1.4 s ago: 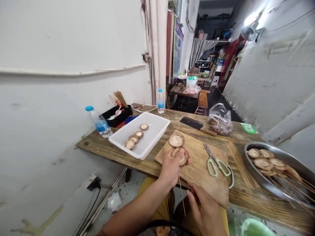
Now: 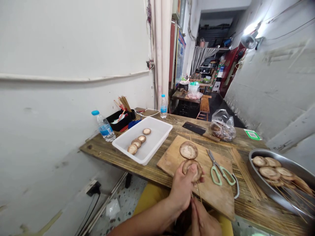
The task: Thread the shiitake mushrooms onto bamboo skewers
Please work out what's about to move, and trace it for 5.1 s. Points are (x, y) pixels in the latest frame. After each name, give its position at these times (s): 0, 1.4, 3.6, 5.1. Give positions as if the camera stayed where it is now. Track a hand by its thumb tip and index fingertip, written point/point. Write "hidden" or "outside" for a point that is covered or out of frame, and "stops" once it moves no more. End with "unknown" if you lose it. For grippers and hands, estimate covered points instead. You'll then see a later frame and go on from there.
two shiitake mushrooms on bamboo skewers: (190, 161) (188, 174) (184, 185) (177, 177)
left hand: (193, 163)/(196, 165) (188, 163)/(193, 160) (187, 166)/(184, 175) (172, 159)/(176, 155)
right hand: (194, 211)/(188, 200) (196, 203)/(185, 210) (198, 228)/(190, 214) unknown

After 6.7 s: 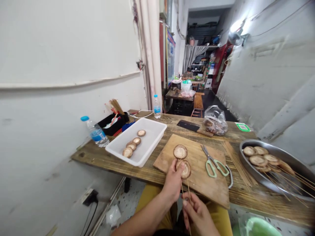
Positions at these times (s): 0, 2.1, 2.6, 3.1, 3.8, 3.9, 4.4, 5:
large shiitake mushroom cap: (127, 152) (125, 152) (128, 151) (157, 151) (172, 167) (174, 168) (188, 173) (174, 165)
bamboo skewer: hidden hidden hidden (231, 153) (185, 192) (185, 190) (188, 190) (191, 189)
left hand: (185, 162)/(182, 156) (134, 151)/(129, 150) (133, 148)/(129, 147) (157, 149)/(158, 146) (174, 162)/(176, 162) (177, 164)/(178, 164) (188, 171)/(186, 164) (173, 159)/(174, 158)
right hand: (183, 198)/(180, 198) (223, 179)/(223, 175) (237, 177)/(240, 175) (235, 170)/(233, 173) (188, 210)/(189, 215) (187, 208)/(187, 208) (191, 180)/(192, 172) (201, 209)/(194, 199)

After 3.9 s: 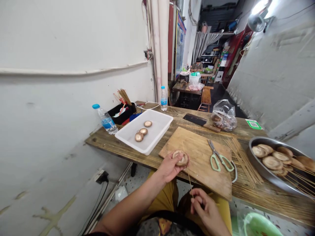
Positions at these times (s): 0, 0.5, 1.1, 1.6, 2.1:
large shiitake mushroom cap: (180, 158) (194, 165) (179, 155) (183, 154) (183, 154)
bamboo skewer: (190, 180) (192, 179) (196, 179) stops
left hand: (184, 155)/(184, 155) (194, 162)/(192, 156) (179, 150)/(180, 149) (181, 148)/(183, 147) (181, 147)/(184, 147)
right hand: (190, 195)/(190, 196) (196, 171)/(198, 164) (204, 198)/(198, 188) (207, 204)/(201, 185) (206, 204)/(200, 185)

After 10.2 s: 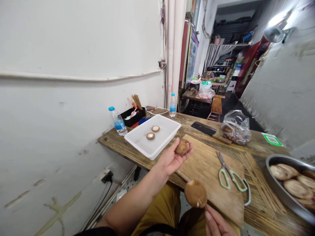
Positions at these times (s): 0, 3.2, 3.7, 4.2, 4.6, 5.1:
large shiitake mushroom cap: hidden hidden (200, 192) (208, 185) (212, 185) (200, 177)
smaller shiitake mushroom cap: (182, 147) (194, 155) (194, 157) (204, 158) (208, 159) (192, 156)
bamboo skewer: hidden hidden (206, 206) (212, 200) (216, 200) hidden
left hand: (179, 139)/(185, 140) (194, 150)/(199, 149) (195, 152)/(200, 153) (189, 153)/(202, 155) (196, 168)/(206, 171) (205, 178)/(208, 174)

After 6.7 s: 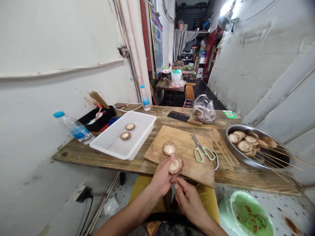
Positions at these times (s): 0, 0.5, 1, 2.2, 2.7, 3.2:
large shiitake mushroom cap: (175, 166) (172, 163) (172, 159) (177, 151) (174, 153) (159, 145)
smaller shiitake mushroom cap: (169, 149) (168, 147) (166, 143) (167, 136) (166, 138) (148, 134)
bamboo skewer: (176, 182) (173, 182) (176, 180) (184, 161) (181, 164) (167, 154)
bamboo skewer: hidden hidden (216, 136) (197, 158) (186, 165) hidden
left hand: (176, 155)/(179, 159) (175, 153)/(174, 151) (174, 151)/(173, 148) (166, 144)/(173, 141) (170, 147)/(175, 142) (156, 141)/(159, 139)
right hand: (174, 184)/(170, 184) (217, 152)/(219, 150) (214, 146)/(217, 145) (187, 164)/(186, 166) (183, 163)/(182, 162) unknown

